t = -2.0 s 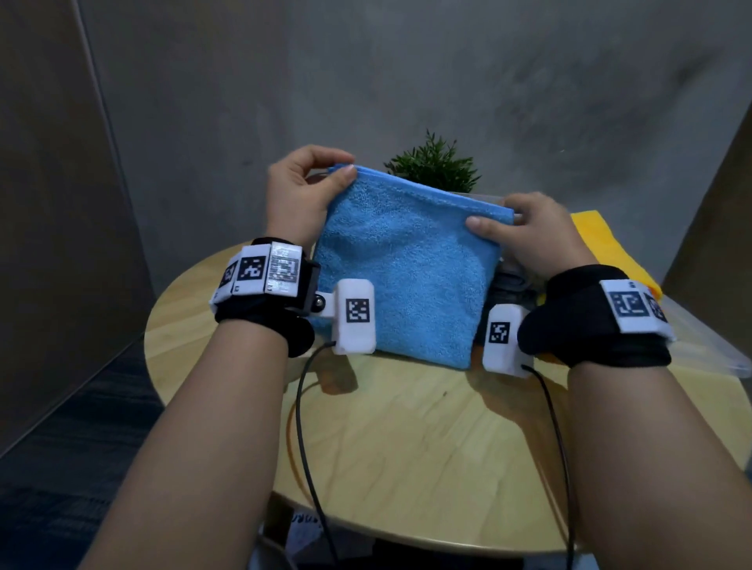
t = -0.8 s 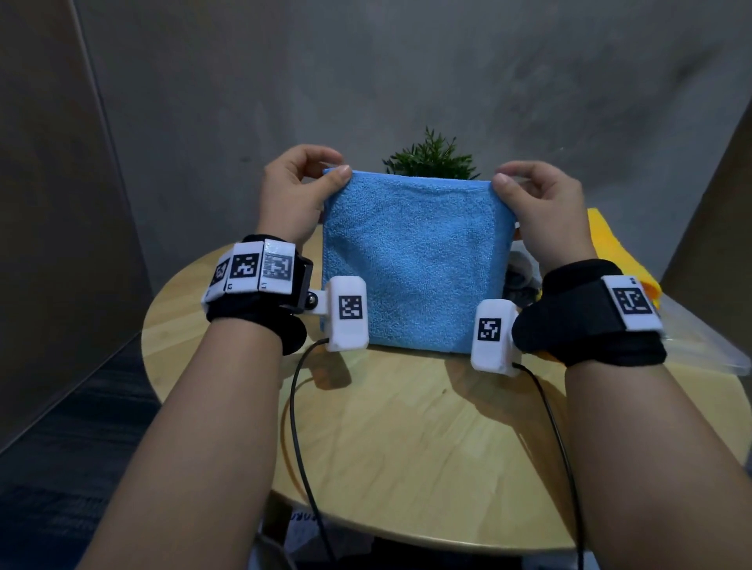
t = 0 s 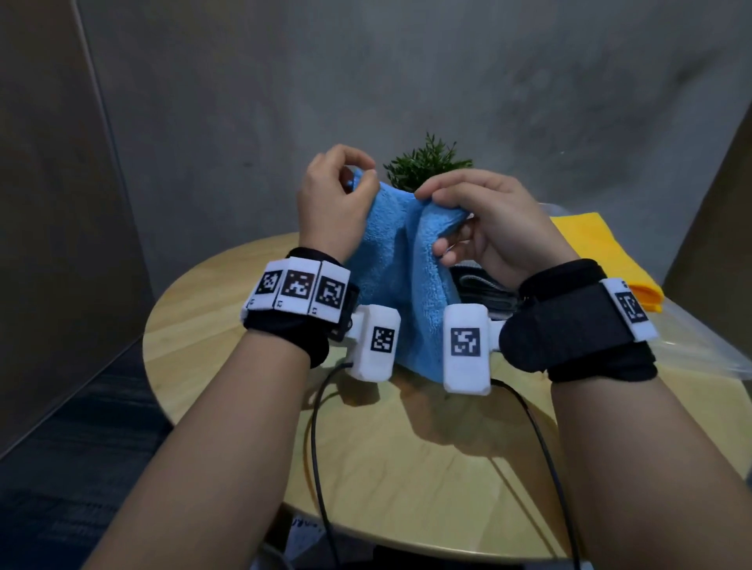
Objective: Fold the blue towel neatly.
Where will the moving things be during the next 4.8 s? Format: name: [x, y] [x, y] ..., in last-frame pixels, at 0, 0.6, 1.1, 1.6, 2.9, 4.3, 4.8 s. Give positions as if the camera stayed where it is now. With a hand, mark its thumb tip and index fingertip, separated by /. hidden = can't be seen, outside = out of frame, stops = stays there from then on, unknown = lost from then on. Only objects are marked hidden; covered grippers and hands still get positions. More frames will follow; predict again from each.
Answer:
blue towel: [405, 273] [416, 274] [407, 250] [414, 199] [429, 225] [424, 240] [424, 248]
left hand: [368, 172]/[373, 169] [348, 191]/[342, 189] [381, 208]/[376, 208] [357, 166]/[351, 168] [366, 238]/[373, 183] [372, 192]/[352, 213] [369, 197]/[365, 233]
right hand: [433, 199]/[420, 198] [478, 206]/[476, 194] [429, 201]/[437, 160] [508, 159]/[503, 154] [480, 223]/[487, 174] [484, 202]/[491, 214] [485, 207]/[488, 214]

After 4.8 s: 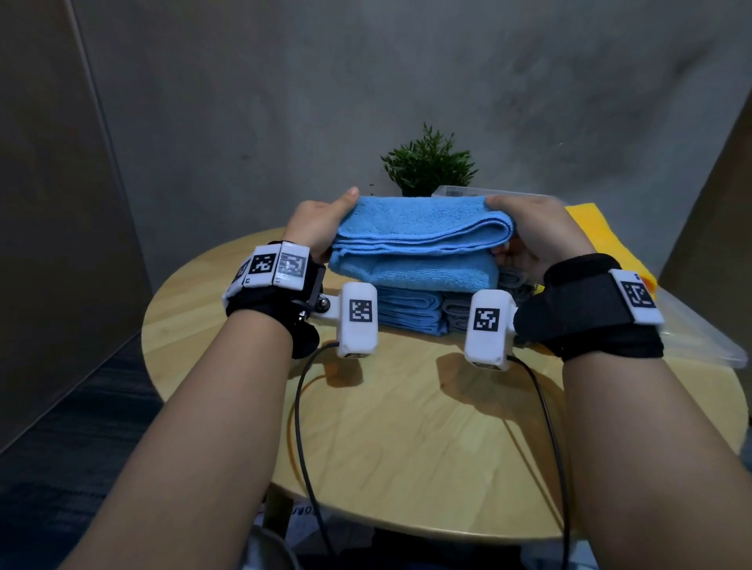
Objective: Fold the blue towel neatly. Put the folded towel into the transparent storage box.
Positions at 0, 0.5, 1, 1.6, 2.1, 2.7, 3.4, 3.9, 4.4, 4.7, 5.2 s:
blue towel: [421, 239] [433, 227] [426, 211] [432, 187] [426, 141] [416, 187] [403, 219] [406, 218] [412, 228] [398, 221] [398, 221]
transparent storage box: [493, 214] [493, 214] [493, 214] [493, 214] [493, 214] [493, 214] [473, 197] [494, 178] [441, 67] [327, 65] [231, 216]
left hand: [365, 188]/[361, 224] [380, 200]/[375, 217] [356, 212]/[366, 186] [361, 204]/[356, 152] [385, 156]/[362, 101] [405, 212]/[457, 197] [443, 260]/[448, 231] [431, 254]/[442, 247] [426, 209]/[415, 211] [263, 179]/[274, 181] [212, 163]/[177, 140]
right hand: [481, 198]/[484, 204] [489, 198]/[465, 196] [483, 236]/[504, 170] [488, 190]/[508, 149] [453, 177]/[524, 119] [447, 237]/[454, 240] [459, 208]/[470, 218] [480, 174]/[481, 165] [444, 95]/[443, 75] [380, 133]/[381, 105] [314, 215]/[302, 205]

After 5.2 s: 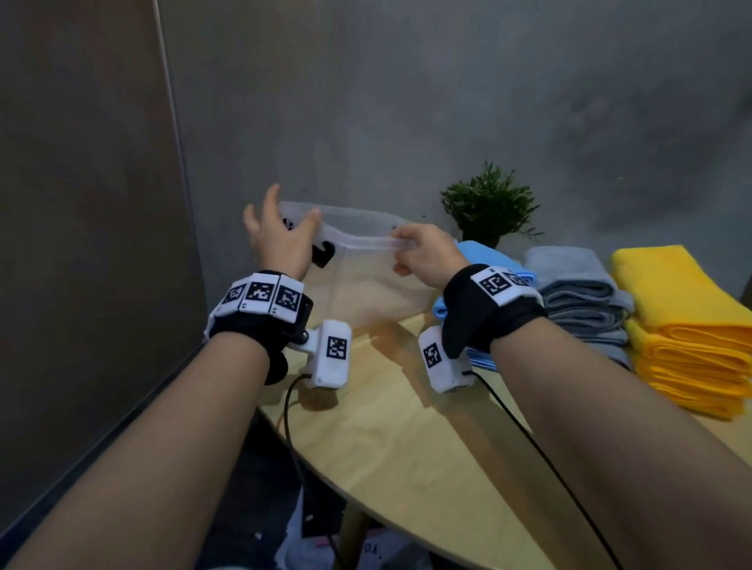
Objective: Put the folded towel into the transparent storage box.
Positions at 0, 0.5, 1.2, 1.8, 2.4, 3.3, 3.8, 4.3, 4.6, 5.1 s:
blue towel: [488, 261] [467, 271] [496, 265] [526, 238] [592, 166] [488, 209] [487, 215] [471, 210] [442, 222] [466, 168]
blue towel: [442, 308] [442, 308] [494, 311] [519, 274] [562, 204] [487, 243] [489, 246] [476, 235] [449, 239] [479, 174]
transparent storage box: [358, 264] [372, 271] [405, 277] [413, 273] [443, 257] [434, 283] [439, 285] [440, 282] [436, 282] [444, 264]
left hand: [314, 208]/[282, 187] [404, 248]/[396, 237] [424, 247]/[410, 244] [427, 247]/[415, 244] [454, 265]/[446, 258] [452, 249]/[446, 250] [447, 256]/[449, 260] [445, 255]/[440, 257] [438, 259]/[434, 261] [437, 267]/[455, 266]
right hand: [400, 254]/[387, 245] [445, 294]/[469, 279] [483, 276]/[506, 263] [537, 244]/[550, 242] [592, 177]/[607, 165] [490, 212]/[492, 199] [488, 217]/[490, 206] [477, 200]/[475, 197] [447, 219]/[441, 216] [487, 192]/[481, 176]

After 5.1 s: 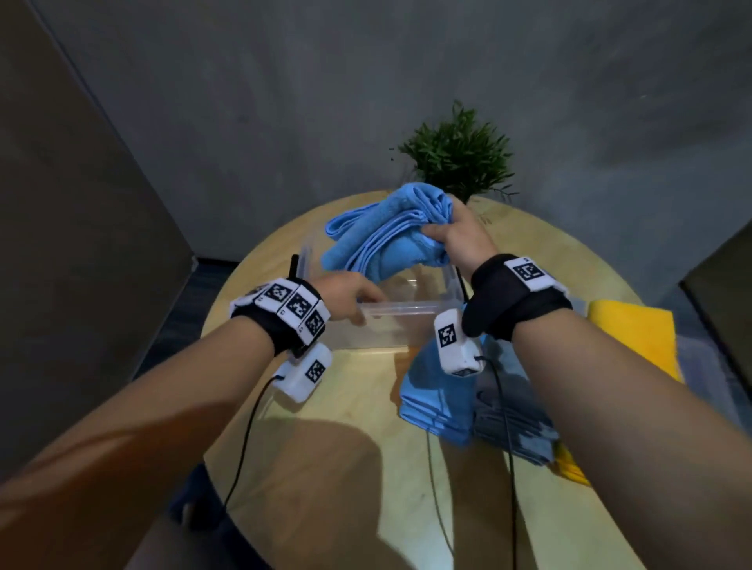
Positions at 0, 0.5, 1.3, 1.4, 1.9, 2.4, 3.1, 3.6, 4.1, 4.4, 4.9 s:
blue towel: [385, 226] [330, 122] [312, 163] [313, 157] [329, 184] [307, 176] [342, 262] [341, 201] stops
blue towel: [394, 253] [301, 119] [267, 144] [268, 140] [290, 124] [238, 90] [256, 52] [338, 168] [351, 211] [350, 204] [360, 242]
transparent storage box: [378, 294] [353, 255] stops
left hand: [362, 321]/[385, 307] [310, 190]/[364, 213] [344, 249]/[352, 235] [346, 243]/[353, 234] [322, 237]/[324, 211] [276, 217]/[290, 202] [317, 191]/[323, 189] [372, 231]/[385, 237] [338, 263]/[336, 263] [358, 282]/[353, 276] [368, 382]/[370, 336]
right hand: [419, 234]/[415, 206] [381, 243]/[368, 232] [368, 219]/[374, 211] [374, 211]/[385, 204] [391, 232]/[405, 239] [349, 254]/[356, 242] [411, 300]/[409, 276] [398, 246]/[407, 219] [418, 274]/[420, 263] [392, 279]/[387, 267] [381, 364]/[384, 315]

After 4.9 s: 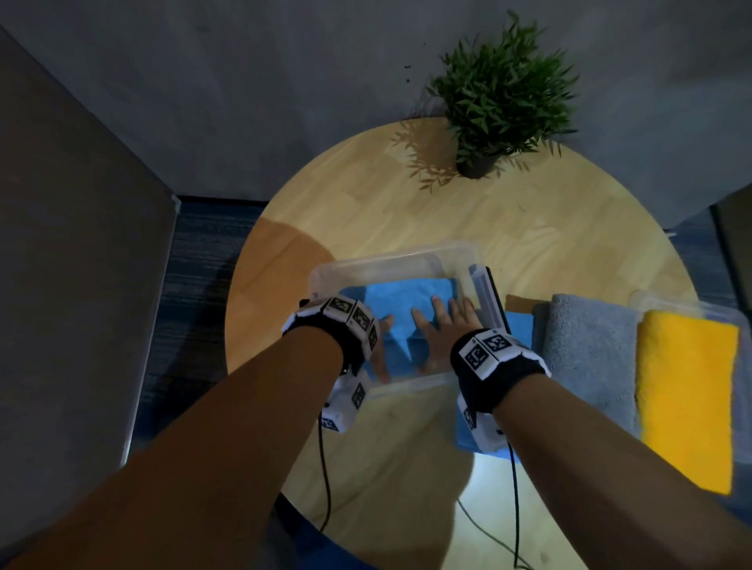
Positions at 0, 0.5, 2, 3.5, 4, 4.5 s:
pair of folded blue towels: [488, 394] [488, 394] [494, 387] [416, 284] [448, 303] [431, 303]
transparent storage box: [405, 315] [395, 327] [395, 303] [442, 316] stops
left hand: [403, 377]/[395, 312] [429, 319]/[416, 313] [458, 340]/[456, 344] [362, 235]/[378, 270] [389, 287]/[397, 302] [390, 300]/[374, 274]
right hand: [417, 365]/[414, 306] [528, 326]/[513, 326] [521, 375]/[494, 345] [433, 284]/[460, 278] [495, 299]/[502, 289] [491, 287]/[479, 249]

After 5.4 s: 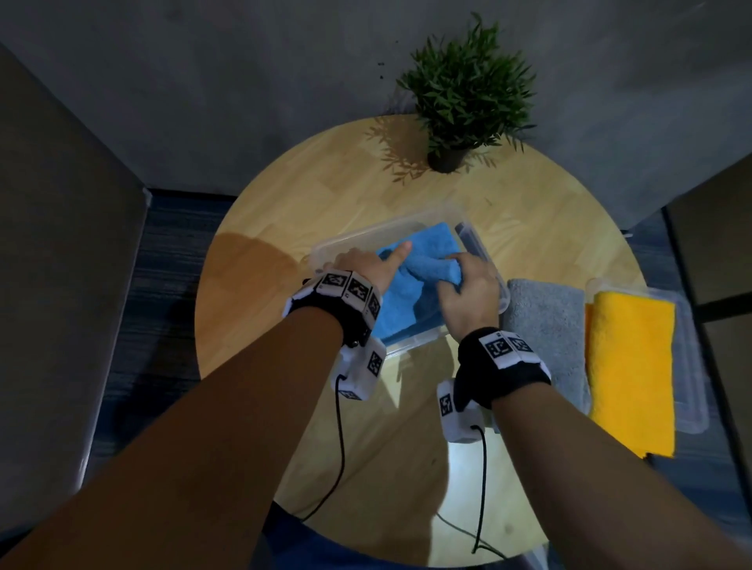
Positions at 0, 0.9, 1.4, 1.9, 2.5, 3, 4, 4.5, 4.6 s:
pair of folded blue towels: [414, 280] [421, 289] [420, 282] [410, 290] [413, 291] [397, 287] [408, 277] [396, 253] [396, 251]
transparent storage box: [405, 286] [405, 286] [405, 286] [405, 286] [405, 286] [405, 286] [419, 288] [403, 262] [403, 260]
left hand: [416, 243]/[373, 297] [389, 280]/[378, 281] [371, 251]/[376, 261] [423, 266]/[388, 266] [387, 295]/[390, 275] [384, 285]/[356, 275] [463, 349]/[462, 308] [421, 307]/[431, 301] [423, 308]/[434, 306]
right hand: [442, 275]/[441, 264] [442, 296]/[426, 299] [445, 303]/[430, 310] [447, 269]/[446, 258] [441, 290]/[427, 250] [435, 307]/[411, 285] [531, 298]/[520, 283] [534, 321]/[528, 304] [532, 324]/[522, 299]

